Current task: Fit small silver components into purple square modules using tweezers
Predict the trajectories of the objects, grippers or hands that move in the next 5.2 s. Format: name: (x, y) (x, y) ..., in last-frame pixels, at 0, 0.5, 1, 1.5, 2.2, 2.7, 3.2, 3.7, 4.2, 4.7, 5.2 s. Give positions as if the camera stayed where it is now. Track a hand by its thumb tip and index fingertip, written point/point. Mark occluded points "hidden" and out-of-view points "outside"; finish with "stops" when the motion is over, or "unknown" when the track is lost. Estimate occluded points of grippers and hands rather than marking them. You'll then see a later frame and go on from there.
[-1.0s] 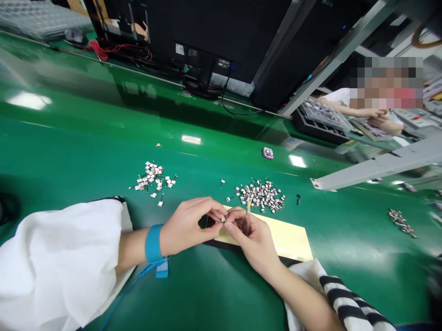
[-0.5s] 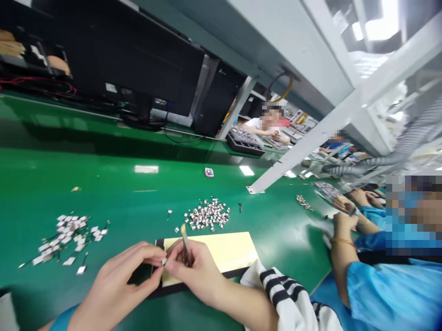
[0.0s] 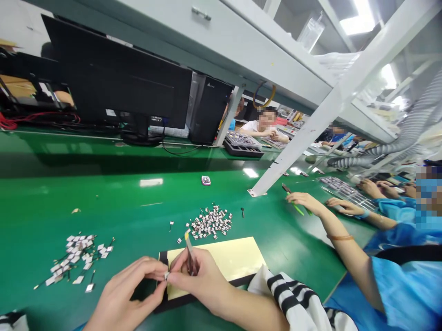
metal tweezers with yellow end: (190, 252) (194, 246) (224, 213) (218, 216) (222, 216) (226, 213) (225, 214) (225, 214) (222, 215) (199, 191) (183, 178)
purple square module: (206, 180) (206, 180) (206, 180) (206, 180) (206, 180) (206, 180) (206, 180) (206, 180) (206, 180) (206, 180) (177, 184)
small silver component: (166, 276) (173, 269) hidden hidden hidden hidden hidden hidden hidden hidden hidden
left hand: (166, 278)/(166, 274) (174, 273)/(179, 266) (172, 228)/(188, 221) (173, 229)/(180, 228) (171, 230)/(178, 223) (174, 231)/(178, 231) (172, 232)/(181, 232) (178, 241)/(180, 230) (183, 235)/(187, 233) (183, 236)/(187, 233) (180, 232)/(186, 227)
right hand: (163, 284)/(174, 275) (167, 281)/(178, 266) (217, 223)/(219, 225) (217, 223)/(221, 229) (218, 222)/(219, 225) (220, 215)/(220, 220) (220, 216)/(221, 222) (220, 216)/(221, 222) (217, 216)/(218, 222) (195, 201)/(196, 198) (179, 183)/(183, 182)

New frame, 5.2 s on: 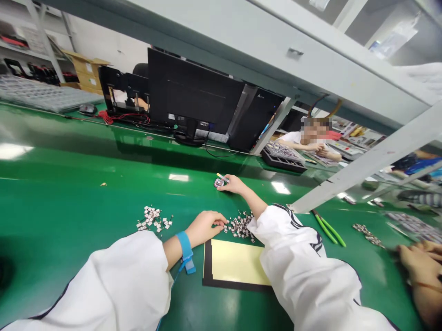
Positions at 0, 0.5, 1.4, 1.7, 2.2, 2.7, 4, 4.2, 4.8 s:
metal tweezers with yellow end: (224, 178) (233, 227) (271, 232) (272, 247) (281, 257) (276, 246) (276, 250) (277, 251) (280, 261)
purple square module: (220, 183) (233, 232) (243, 235) (244, 238) (246, 236) (247, 235) (243, 236) stops
left hand: (221, 226)/(227, 223) (228, 240)/(233, 225) (236, 252)/(236, 224) (236, 255)/(238, 230) (237, 252)/(231, 248) (238, 254)/(229, 249) (238, 255)/(234, 252) (240, 259)/(235, 251) (241, 262)/(236, 253)
right hand: (220, 182)/(222, 182) (220, 238)/(235, 229) (254, 242)/(259, 232) (247, 252)/(250, 243) (253, 258)/(258, 246) (249, 253)/(254, 244) (251, 254)/(259, 247) (253, 256)/(261, 249) (256, 265)/(260, 256)

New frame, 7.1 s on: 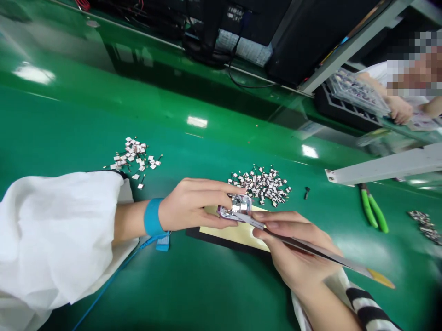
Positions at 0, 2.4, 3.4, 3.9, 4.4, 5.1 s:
metal tweezers with yellow end: (304, 246) hidden (280, 229) (202, 213) (208, 207) (243, 192)
purple square module: (236, 207) (59, 69) stops
small silver component: hidden hidden (184, 183) (198, 186) (200, 190) (204, 197)
left hand: (236, 225)/(231, 216) (154, 162)/(168, 159) (181, 181)/(191, 182) (199, 185)/(208, 186) (201, 192)/(209, 194) (201, 200)/(207, 194)

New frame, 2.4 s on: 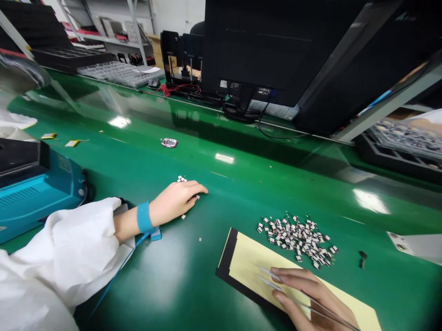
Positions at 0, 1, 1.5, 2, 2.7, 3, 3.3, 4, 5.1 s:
metal tweezers with yellow end: hidden (323, 296) (232, 253) (239, 248) (277, 240) (278, 243) (274, 243) (267, 244) (269, 243)
small silver component: hidden (221, 220) (231, 224) (234, 229) (238, 237) stops
left hand: (196, 196)/(207, 194) (219, 217)/(227, 220) (232, 223)/(241, 226) (234, 230)/(241, 234) (235, 239)/(242, 234) (237, 242)/(242, 237) (236, 242)/(243, 241) (234, 242)/(238, 236) (235, 240)/(239, 239)

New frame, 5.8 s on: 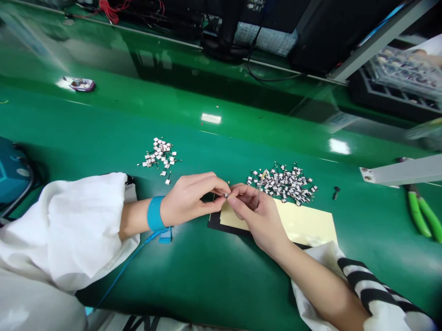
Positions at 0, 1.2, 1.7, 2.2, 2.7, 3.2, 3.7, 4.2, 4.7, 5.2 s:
metal tweezers with yellow end: (258, 188) (259, 180) (271, 163) (242, 177) (204, 205) (283, 165) (274, 170) (279, 172) (276, 172) (275, 170)
small silver component: hidden hidden hidden hidden (249, 151) (243, 164) (245, 170) (248, 172) (246, 173) (246, 176)
left hand: (226, 197)/(230, 196) (227, 191)/(232, 185) (166, 181)/(174, 178) (171, 182)/(177, 180) (246, 157)/(249, 156) (239, 168)/(248, 157) (237, 175)/(249, 165) (244, 174)/(253, 169) (242, 175)/(251, 173) (243, 178)/(253, 175)
right hand: (228, 196)/(229, 201) (234, 185)/(234, 187) (264, 176)/(257, 178) (241, 184)/(240, 184) (226, 204)/(219, 202) (253, 170)/(246, 173) (249, 173)/(246, 177) (249, 174)/(248, 179) (246, 176)/(246, 180) (246, 178)/(250, 184)

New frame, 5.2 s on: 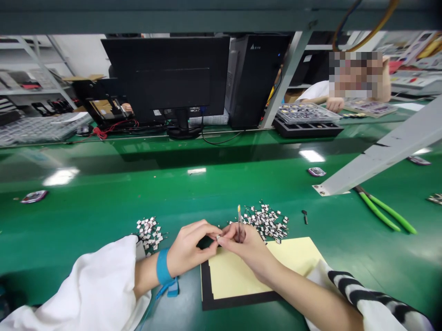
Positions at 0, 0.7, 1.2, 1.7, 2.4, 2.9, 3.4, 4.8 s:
metal tweezers with yellow end: (239, 223) (240, 218) (234, 234) (232, 257) (211, 289) (212, 289) (213, 282) (213, 286)
small silver component: (218, 237) (218, 238) (217, 248) hidden hidden hidden hidden hidden
left hand: (217, 240)/(222, 235) (218, 242)/(224, 232) (212, 258)/(218, 246) (141, 234)/(149, 226) (144, 237)/(152, 231) (145, 239)/(156, 236) (128, 239)/(138, 227) (126, 229)/(131, 225)
right hand: (218, 239)/(226, 242) (219, 237)/(225, 240) (221, 246)/(222, 246) (232, 248)/(224, 248) (216, 277)/(210, 270) (217, 277)/(208, 271) (223, 276)/(211, 271) (218, 275)/(212, 275)

